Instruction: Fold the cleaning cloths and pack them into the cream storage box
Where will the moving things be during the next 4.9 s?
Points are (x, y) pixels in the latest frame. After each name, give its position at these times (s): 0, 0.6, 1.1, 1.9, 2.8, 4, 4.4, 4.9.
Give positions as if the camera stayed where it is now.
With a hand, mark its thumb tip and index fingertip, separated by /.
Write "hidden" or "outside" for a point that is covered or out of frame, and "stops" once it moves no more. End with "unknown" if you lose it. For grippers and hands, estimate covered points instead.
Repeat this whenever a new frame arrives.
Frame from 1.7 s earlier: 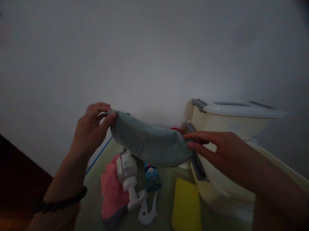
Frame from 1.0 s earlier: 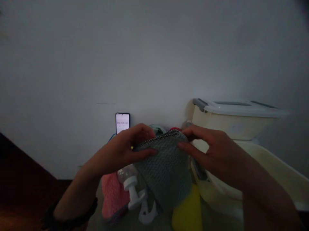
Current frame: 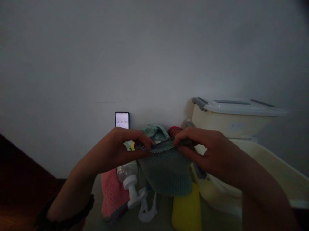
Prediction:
green zigzag cleaning cloth: (166, 169) (167, 170) (161, 154) (163, 176) (169, 173) (191, 143) (177, 138) (153, 143)
left hand: (148, 154)/(151, 151) (148, 166)/(158, 164) (146, 139)/(147, 137) (164, 156)/(163, 146) (166, 157)/(162, 148) (150, 149)/(142, 154) (137, 124)/(134, 117) (127, 120)/(126, 112)
right hand: (181, 146)/(175, 147) (180, 147)/(180, 148) (183, 142)/(187, 147) (172, 150)/(170, 144) (174, 147)/(177, 147) (233, 108)/(232, 102) (221, 112)/(220, 109) (191, 149)/(182, 132)

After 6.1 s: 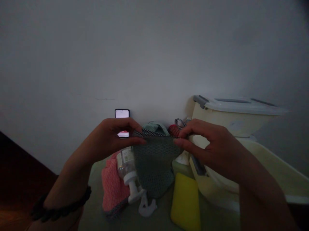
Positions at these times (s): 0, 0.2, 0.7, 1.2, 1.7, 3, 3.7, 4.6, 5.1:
green zigzag cleaning cloth: (154, 162) (156, 160) (151, 159) (151, 157) (152, 157) (163, 170) (188, 138) (165, 128) (174, 143)
left hand: (143, 140)/(141, 137) (142, 136)/(142, 136) (142, 137)/(141, 135) (144, 140)/(141, 137) (144, 134)/(136, 129) (167, 148)/(165, 140) (142, 139)/(145, 137) (129, 119)/(130, 117) (124, 111)/(123, 120)
right hand: (177, 142)/(180, 143) (182, 133)/(180, 133) (174, 143)/(176, 138) (175, 136)/(175, 134) (181, 131)/(180, 133) (172, 150)/(164, 135) (235, 105)/(233, 100) (205, 125)/(200, 111) (200, 125)/(198, 128)

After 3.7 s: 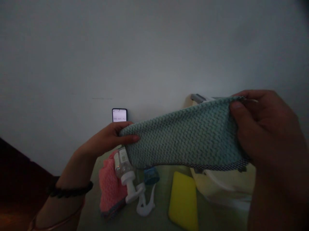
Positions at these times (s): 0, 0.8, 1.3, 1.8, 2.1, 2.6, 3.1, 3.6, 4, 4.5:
green zigzag cleaning cloth: (184, 137) (162, 127) (171, 142) (175, 139) (177, 134) (172, 122) (172, 124) (174, 126) (172, 127) (171, 128)
left hand: (139, 139)/(142, 137) (126, 119)/(126, 116) (120, 110)/(119, 120) unknown
right hand: (232, 103)/(229, 98) (202, 123)/(197, 110) (197, 124)/(195, 127) (195, 117)/(192, 116) (214, 105)/(213, 110) (212, 106)/(219, 102) (211, 107)/(220, 105) (217, 104)/(230, 100) (215, 105)/(223, 104) (205, 110)/(212, 103)

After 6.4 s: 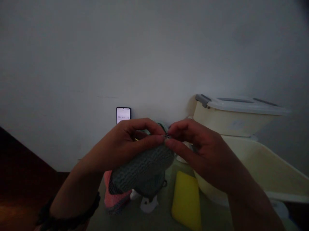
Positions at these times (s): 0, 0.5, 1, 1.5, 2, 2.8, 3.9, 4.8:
green zigzag cleaning cloth: (144, 168) (162, 151) (180, 151) (186, 145) (190, 140) (187, 140) (174, 133) (175, 153)
left hand: (165, 140)/(167, 141) (150, 134)/(149, 135) (154, 125)/(153, 134) (165, 115)/(157, 125) (170, 143)/(166, 127) (172, 144)/(174, 139) (158, 144)/(162, 134) (150, 122)/(151, 128)
right hand: (167, 144)/(168, 139) (193, 122)/(189, 117) (205, 123)/(206, 128) (204, 114)/(212, 110) (201, 111)/(201, 109) (205, 109)/(210, 100) (210, 102)/(201, 102) (191, 131)/(187, 144)

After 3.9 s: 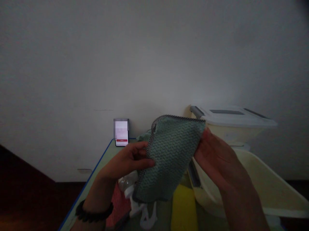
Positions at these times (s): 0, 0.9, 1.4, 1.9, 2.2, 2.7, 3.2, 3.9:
green zigzag cleaning cloth: (168, 156) (168, 181) (163, 158) (156, 159) (158, 157) (151, 162) (151, 167) (151, 172)
left hand: (154, 165)/(158, 155) (145, 147)/(146, 152) (142, 140)/(142, 138) (143, 142)/(144, 138) (141, 143)/(140, 138) (138, 140)/(137, 136) (144, 140)/(143, 137) (143, 143)/(142, 136)
right hand: (200, 127)/(192, 125) (184, 155)/(180, 171) (185, 142)/(181, 140) (179, 152)/(182, 145) (181, 147)/(183, 144) (177, 149)/(174, 144) (179, 156)/(166, 142) (178, 152)/(171, 153)

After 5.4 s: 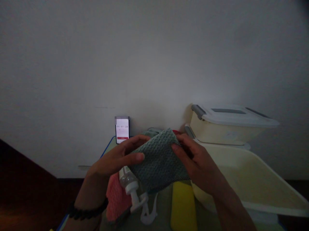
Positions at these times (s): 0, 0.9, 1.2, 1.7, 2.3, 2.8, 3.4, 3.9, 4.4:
green zigzag cleaning cloth: (159, 160) (160, 170) (161, 169) (162, 170) (159, 169) (158, 174) (148, 166) (149, 170) (146, 168)
left hand: (145, 157)/(153, 147) (154, 166)/(153, 155) (152, 164)/(154, 155) (154, 165)/(152, 159) (146, 155)/(143, 154) (149, 158)/(150, 148) (138, 150)/(136, 146) (147, 154)/(146, 150) (144, 152)/(143, 147)
right hand: (172, 145)/(167, 144) (167, 165)/(168, 161) (167, 166)/(169, 162) (168, 163)/(170, 158) (176, 159)/(178, 155) (168, 153)/(172, 150) (162, 163)/(162, 148) (163, 165)/(167, 158) (169, 160)/(166, 156)

